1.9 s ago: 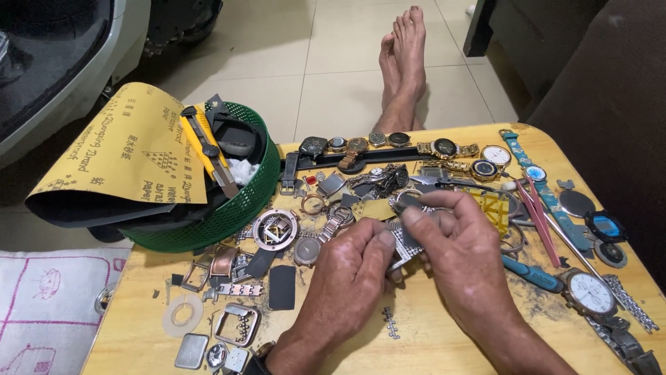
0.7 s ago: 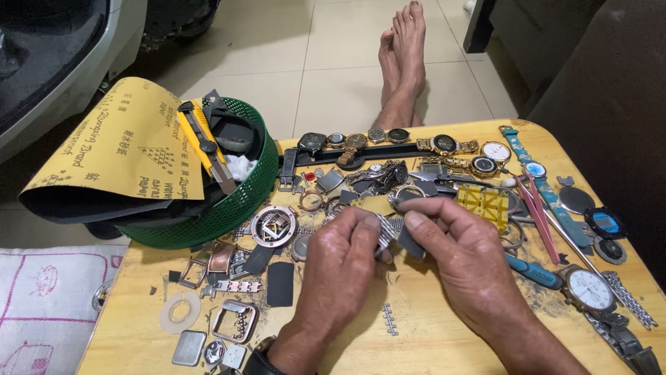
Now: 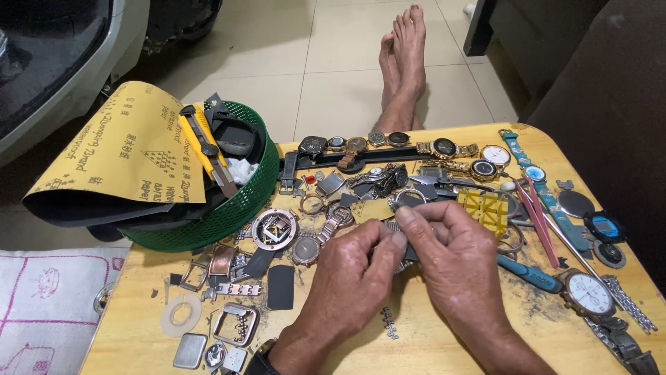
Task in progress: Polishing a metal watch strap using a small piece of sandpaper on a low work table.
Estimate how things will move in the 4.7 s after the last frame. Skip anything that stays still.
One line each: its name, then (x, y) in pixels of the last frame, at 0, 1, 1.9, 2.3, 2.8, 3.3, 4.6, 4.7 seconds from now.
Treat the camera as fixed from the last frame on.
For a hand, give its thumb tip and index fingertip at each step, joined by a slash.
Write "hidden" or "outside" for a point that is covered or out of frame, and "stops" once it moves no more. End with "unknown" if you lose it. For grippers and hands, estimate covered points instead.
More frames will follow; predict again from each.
silver metal watch strap: (393, 231) (386, 227) (386, 226) (389, 244) (390, 251) (382, 240) (383, 234) (384, 233)
small dark sandpaper piece: (410, 248) (397, 252) (392, 249) (397, 244) (397, 239) (391, 248) stops
left hand: (398, 241)/(397, 263) (383, 235)/(391, 252) (379, 230)/(393, 242) (381, 236)/(391, 254) (383, 235)/(391, 254) (377, 228)/(388, 252) (375, 227)/(391, 249) (374, 228)/(392, 246)
right hand: (407, 221)/(405, 219) (398, 240)/(396, 234) (398, 240)/(398, 232) (404, 233)/(406, 222) (404, 230)/(406, 220) (398, 234)/(397, 228) (402, 231)/(405, 225) (402, 235)/(404, 231)

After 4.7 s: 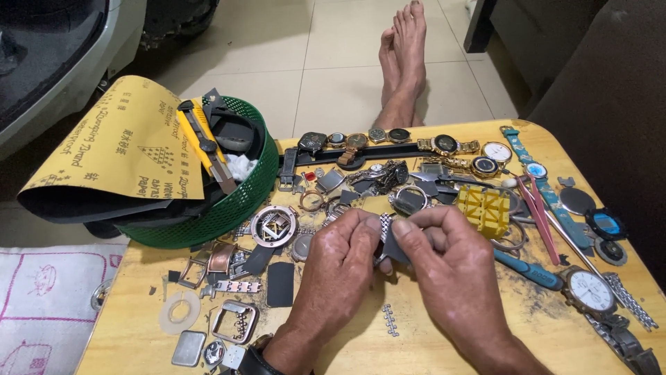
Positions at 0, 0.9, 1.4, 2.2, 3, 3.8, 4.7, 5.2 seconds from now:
silver metal watch strap: (384, 231) (389, 229) (384, 230) (378, 242) (377, 239) (393, 230) (382, 259) (380, 254)
left hand: (374, 227)/(391, 245) (389, 242)/(402, 257) (388, 235)/(399, 251) (394, 249)/(401, 254) (392, 241)/(403, 245) (390, 237)/(402, 252) (380, 229)/(391, 253) (372, 241)/(397, 256)
right hand: (402, 234)/(404, 229) (398, 236)/(400, 227) (399, 236)/(401, 230) (403, 235)/(403, 226) (404, 234)/(405, 232) (414, 232)/(419, 217) (400, 235)/(401, 229) (397, 232)/(397, 224)

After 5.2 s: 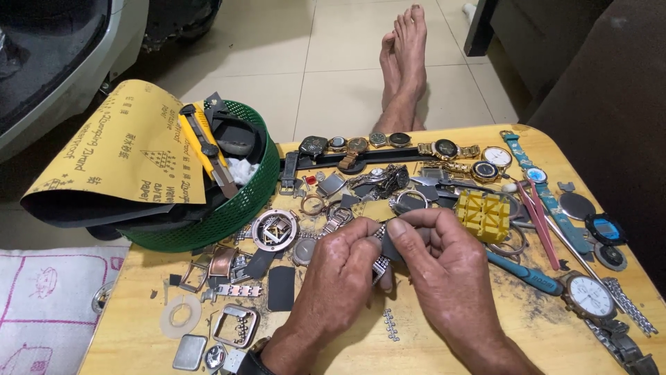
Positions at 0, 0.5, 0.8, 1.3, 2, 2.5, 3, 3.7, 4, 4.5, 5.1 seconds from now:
silver metal watch strap: (380, 256) (384, 268) (383, 271) (383, 250) (379, 246) (385, 249) (384, 247) (381, 247) (379, 260) (386, 240) (390, 236)
small dark sandpaper piece: (390, 247) (398, 250) (391, 251) (394, 250) (383, 253) (394, 252) (390, 257) (387, 245) (385, 251) (393, 240) (396, 230)
left hand: (372, 243)/(397, 258) (379, 249)/(399, 264) (384, 244)/(405, 253) (381, 236)/(393, 254) (375, 230)/(384, 255) (380, 236)/(389, 254) (380, 233)/(387, 258) (377, 234)/(389, 249) (376, 228)/(386, 247) (380, 229)/(385, 253) (381, 229)/(397, 235)
right hand: (397, 234)/(397, 226) (402, 237)/(399, 229) (394, 242)/(390, 234) (398, 236)/(397, 232) (390, 242)/(392, 229) (400, 243)/(407, 219) (396, 241)/(404, 212) (392, 235)/(393, 225) (391, 239)/(389, 229) (402, 229)/(405, 222) (402, 221)/(409, 211)

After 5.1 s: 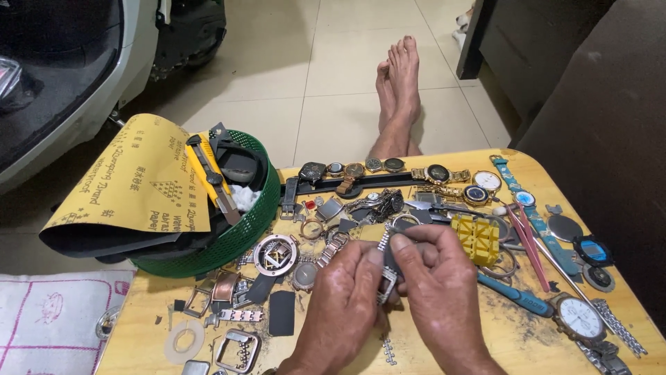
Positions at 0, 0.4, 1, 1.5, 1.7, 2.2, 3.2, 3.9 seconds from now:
silver metal watch strap: (386, 262) (390, 267) (386, 260) (386, 252) (384, 253) (401, 247) (400, 270) (404, 247)
small dark sandpaper piece: (392, 256) (393, 250) (399, 240) (394, 256) (392, 258) (388, 266) (400, 249) (387, 272)
left hand: (378, 257)/(394, 261) (382, 270)/(396, 265) (380, 273)/(391, 259) (384, 273)/(392, 267) (384, 275)/(392, 266) (384, 276)/(394, 252) (394, 284)/(403, 283) (388, 279)/(397, 276)
right hand: (398, 248)/(404, 237) (402, 244)/(406, 231) (401, 251)/(402, 224) (400, 249)/(406, 230) (399, 248)/(399, 237) (393, 255)/(406, 218) (409, 240)/(414, 226) (390, 261)/(404, 222)

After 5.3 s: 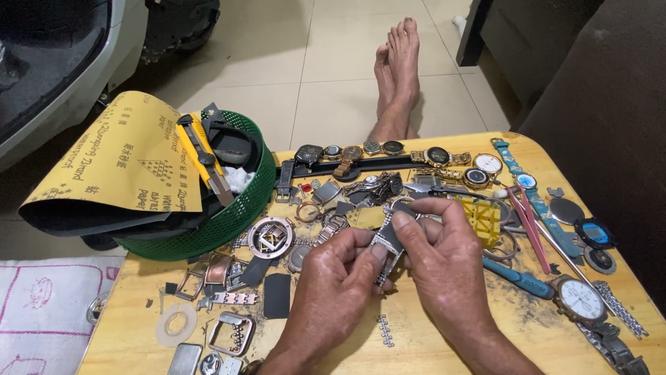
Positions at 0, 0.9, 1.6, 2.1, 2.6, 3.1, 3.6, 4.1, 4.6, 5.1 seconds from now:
silver metal watch strap: (387, 244) (379, 231) (389, 243) (393, 255) (393, 255) (396, 259) (404, 229) (390, 250) (395, 224) (390, 247)
small dark sandpaper piece: (393, 229) (390, 239) (397, 227) (389, 243) (388, 242) (389, 246) (389, 248) (391, 235) (385, 249) (392, 234)
right hand: (401, 225)/(410, 206) (397, 230)/(391, 212) (408, 222)/(412, 206) (393, 231)/(402, 209) (393, 232)/(403, 210) (395, 234)/(405, 207) (393, 238)/(414, 202) (398, 226)/(408, 208) (390, 237)/(402, 203) (400, 225)/(408, 208)

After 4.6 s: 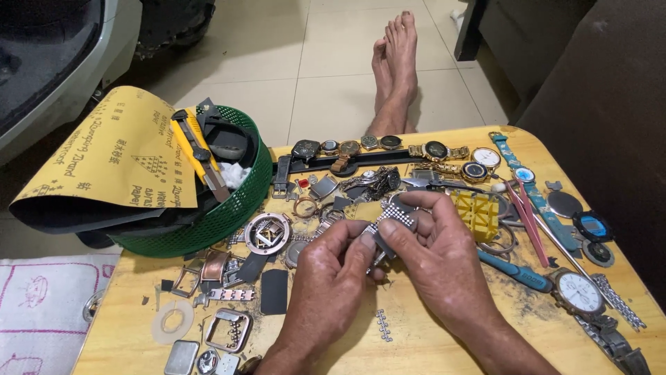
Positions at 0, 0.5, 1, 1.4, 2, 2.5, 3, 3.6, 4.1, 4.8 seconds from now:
silver metal watch strap: (393, 219) (389, 242) (394, 217) (401, 219) (384, 240) (392, 217) (390, 241) (398, 219) (389, 243) (401, 222)
small dark sandpaper piece: (384, 244) (391, 228) (386, 237) (384, 243) (388, 232) (387, 237) (393, 225) (386, 241) (390, 228) (381, 247)
left hand: (372, 246)/(385, 237) (380, 249)/(393, 247) stops
right hand: (389, 231)/(400, 197) (399, 219)/(406, 202) (392, 227)/(403, 195) (389, 228)/(402, 197) (396, 222)/(405, 201) (394, 227)/(404, 196) (401, 217)/(407, 198) (393, 230)/(402, 202) (401, 218)/(407, 203) (387, 234)/(397, 200)

